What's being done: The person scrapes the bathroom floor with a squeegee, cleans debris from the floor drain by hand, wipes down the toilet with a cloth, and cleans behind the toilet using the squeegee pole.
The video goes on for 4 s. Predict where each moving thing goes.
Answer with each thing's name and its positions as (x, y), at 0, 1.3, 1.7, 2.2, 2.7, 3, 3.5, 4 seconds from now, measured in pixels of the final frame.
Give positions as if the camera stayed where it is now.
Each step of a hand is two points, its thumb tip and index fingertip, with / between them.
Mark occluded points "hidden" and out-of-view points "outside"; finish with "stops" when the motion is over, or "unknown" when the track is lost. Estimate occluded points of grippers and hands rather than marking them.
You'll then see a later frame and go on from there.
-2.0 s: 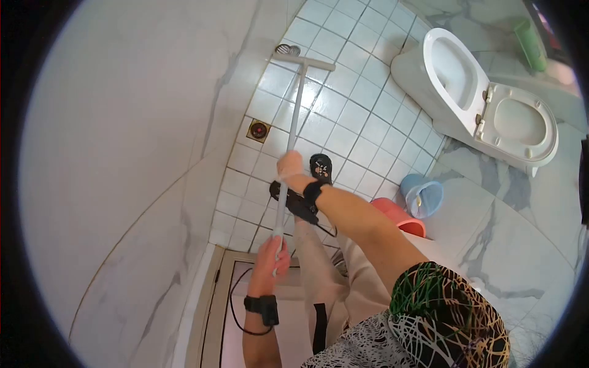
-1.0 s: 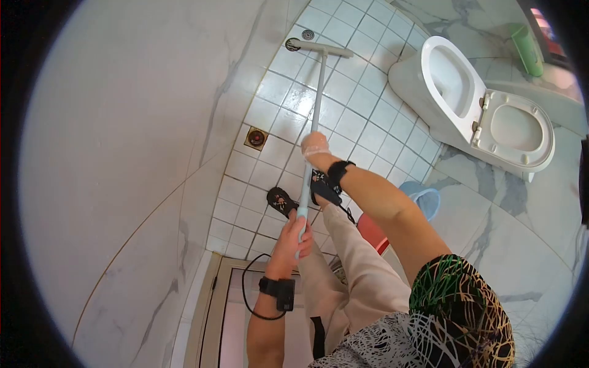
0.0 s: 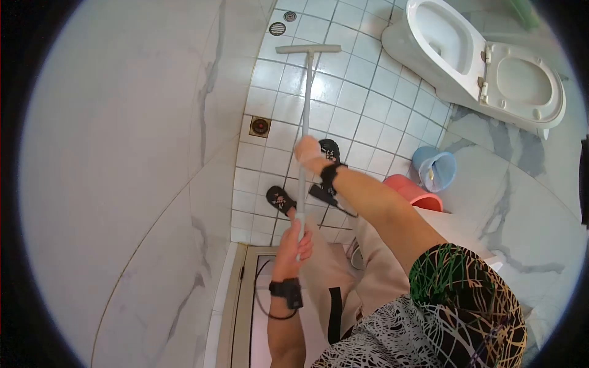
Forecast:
long-handled grey squeegee: (306, 124) (304, 181) (263, 207) (265, 182) (271, 210) (298, 203) (279, 204) (230, 187)
clear plastic glove: (308, 152) (296, 197) (253, 233) (270, 197) (277, 233) (301, 217) (304, 185) (246, 164)
left hand: (297, 221)/(306, 231) (260, 263)/(265, 261) (228, 303)/(234, 300) (257, 280)/(265, 282) (270, 309)/(278, 315) (273, 300)/(276, 297) (233, 237)/(239, 244) (171, 228)/(177, 248)
right hand: (299, 153)/(301, 154) (287, 196)/(291, 196) (247, 227)/(252, 227) (261, 194)/(261, 195) (270, 229)/(271, 231) (293, 208)/(295, 212) (287, 183)/(290, 186) (232, 167)/(237, 167)

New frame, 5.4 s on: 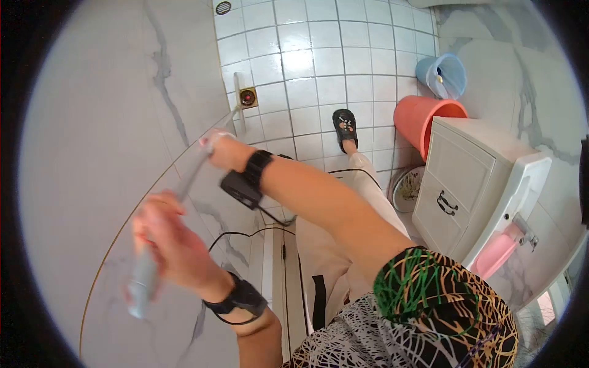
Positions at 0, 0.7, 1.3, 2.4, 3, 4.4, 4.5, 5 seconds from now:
long-handled grey squeegee: (202, 155) (260, 107) (291, 134) (314, 122) (343, 89) (247, 169) (261, 156) (359, 81)
clear plastic glove: (217, 144) (276, 118) (320, 146) (346, 122) (357, 91) (241, 186) (256, 185) (395, 97)
left hand: (149, 208)/(169, 228) (296, 210)/(304, 198) (358, 212)/(376, 219) (404, 169)/(425, 173) (324, 184)/(327, 161) (216, 314)/(221, 297) (257, 307)/(253, 281) (363, 185)/(357, 188)
right hand: (207, 146)/(210, 153) (257, 105)/(261, 116) (298, 144)/(308, 152) (327, 125)/(334, 129) (345, 75)/(344, 84) (241, 195)/(242, 192) (249, 186)/(250, 184) (402, 84)/(393, 89)

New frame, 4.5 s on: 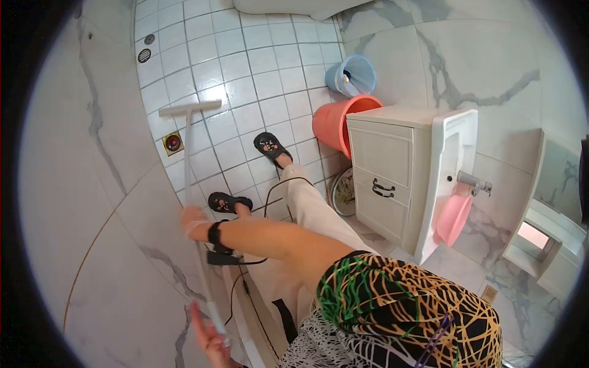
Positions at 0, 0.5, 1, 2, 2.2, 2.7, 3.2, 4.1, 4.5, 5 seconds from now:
long-handled grey squeegee: (188, 189) (264, 99) (258, 103) (209, 125) (204, 132) (191, 141) (192, 141) (189, 138) stops
blue plastic wastebasket: (352, 76) (352, 76) (352, 77) (225, 74) stops
clear plastic glove: (193, 222) (304, 106) (347, 91) (268, 101) (257, 137) (185, 145) (179, 147) (182, 150) (186, 138) (180, 144)
left hand: (220, 334)/(208, 310) (288, 192)/(283, 197) (280, 166)/(276, 170) (245, 174)/(238, 171) (236, 177)/(226, 166) (214, 197)/(209, 188) (212, 197)/(209, 189) (210, 193)/(207, 185) stops
right hand: (187, 224)/(188, 223) (308, 92)/(300, 100) (340, 85)/(338, 87) (260, 88)/(253, 95) (244, 129)/(246, 134) (178, 149)/(174, 143) (176, 148)/(176, 145) (173, 155)/(174, 149) (177, 137)/(178, 136) (173, 147)/(172, 147)

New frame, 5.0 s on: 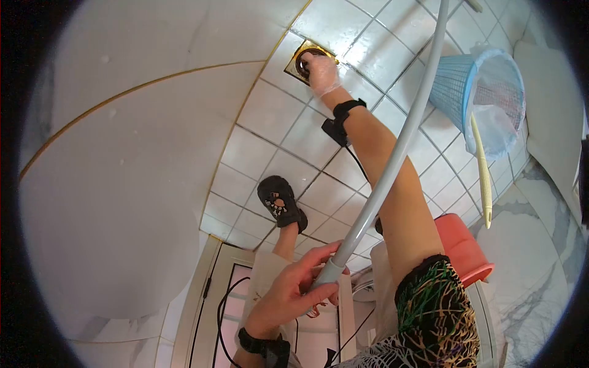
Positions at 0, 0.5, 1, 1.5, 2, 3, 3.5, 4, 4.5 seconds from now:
long-handled grey squeegee: (411, 124) (414, 123) (414, 127) (421, 120) (420, 123) (419, 183) (574, 248) hidden hidden
clear plastic glove: (322, 74) (320, 92) (318, 88) (324, 78) (355, 76) (419, 187) (518, 303) (519, 320) (520, 327)
left hand: (337, 290)/(336, 244) (339, 290)/(339, 244) (342, 292)/(340, 245) (348, 290)/(346, 244) (351, 288)/(347, 241) (346, 289)/(347, 257) (480, 349)/(494, 330) (531, 331)/(526, 331) (528, 307)/(525, 309)
right hand: (308, 64)/(306, 61) (304, 85)/(304, 75) (301, 81)/(304, 78) (313, 68)/(312, 64) (336, 63)/(352, 60) (413, 152)/(415, 163) (537, 280)/(536, 284) (523, 306)/(526, 311) (534, 333)/(531, 337)

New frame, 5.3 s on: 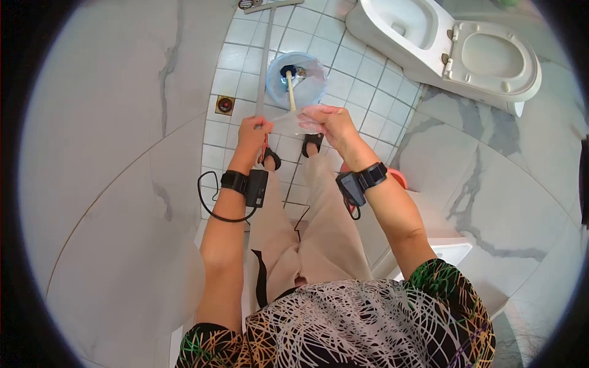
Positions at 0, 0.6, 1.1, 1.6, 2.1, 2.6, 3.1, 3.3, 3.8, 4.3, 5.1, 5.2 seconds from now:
long-handled grey squeegee: (262, 78) (254, 81) (255, 78) (259, 82) (260, 73) (264, 71) (267, 68) (267, 68) (267, 68) (270, 69) (276, 65) (276, 66)
clear plastic glove: (298, 121) (294, 114) (304, 72) (301, 76) (299, 75) (299, 76) (301, 76) (308, 71) (313, 72) (311, 69) (314, 73) (316, 74)
left hand: (272, 123)/(268, 130) (264, 134)/(262, 135) (257, 136)/(256, 119) (261, 138)/(258, 123) (260, 138)/(257, 123) (263, 136)/(260, 122) (266, 135)/(261, 120) (267, 134)/(263, 120) (269, 130)/(266, 118) (274, 129)/(270, 116) (280, 125)/(276, 114) (280, 123)/(275, 114)
right hand: (310, 111)/(306, 110) (323, 97)/(324, 97) (306, 77)/(307, 74) (300, 89)/(298, 79) (303, 82)/(298, 76) (306, 87)/(303, 81) (310, 81)/(306, 73) (317, 78)/(313, 74) (324, 78)/(324, 73) (319, 75)/(320, 66) (322, 80)/(323, 75) (322, 81)/(325, 77)

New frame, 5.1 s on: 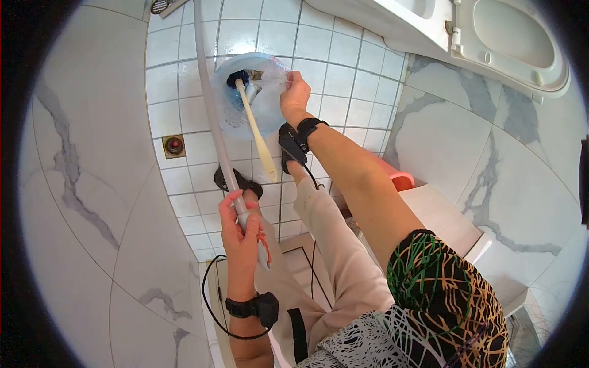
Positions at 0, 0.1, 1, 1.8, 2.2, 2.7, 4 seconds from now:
long-handled grey squeegee: (210, 106) (210, 108) (245, 76) (244, 82) (231, 94) (210, 93) (208, 119)
blue plastic wastebasket: (250, 95) (250, 95) (250, 95) (250, 95) (250, 95) (249, 94) (406, 139)
clear plastic glove: (274, 78) (277, 78) (285, 117) (276, 110) (276, 82) (250, 81) hidden
left hand: (254, 215)/(240, 195) (252, 212)/(238, 196) (291, 160)/(293, 144) (287, 154)/(283, 137) (269, 164)/(267, 146) (241, 188)/(238, 168) (205, 174)/(220, 195)
right hand: (289, 85)/(289, 78) (289, 88)/(292, 81) (293, 130)/(291, 127) (292, 125)/(290, 118) (286, 85)/(289, 76) (277, 114)/(281, 116) (397, 145)/(388, 138)

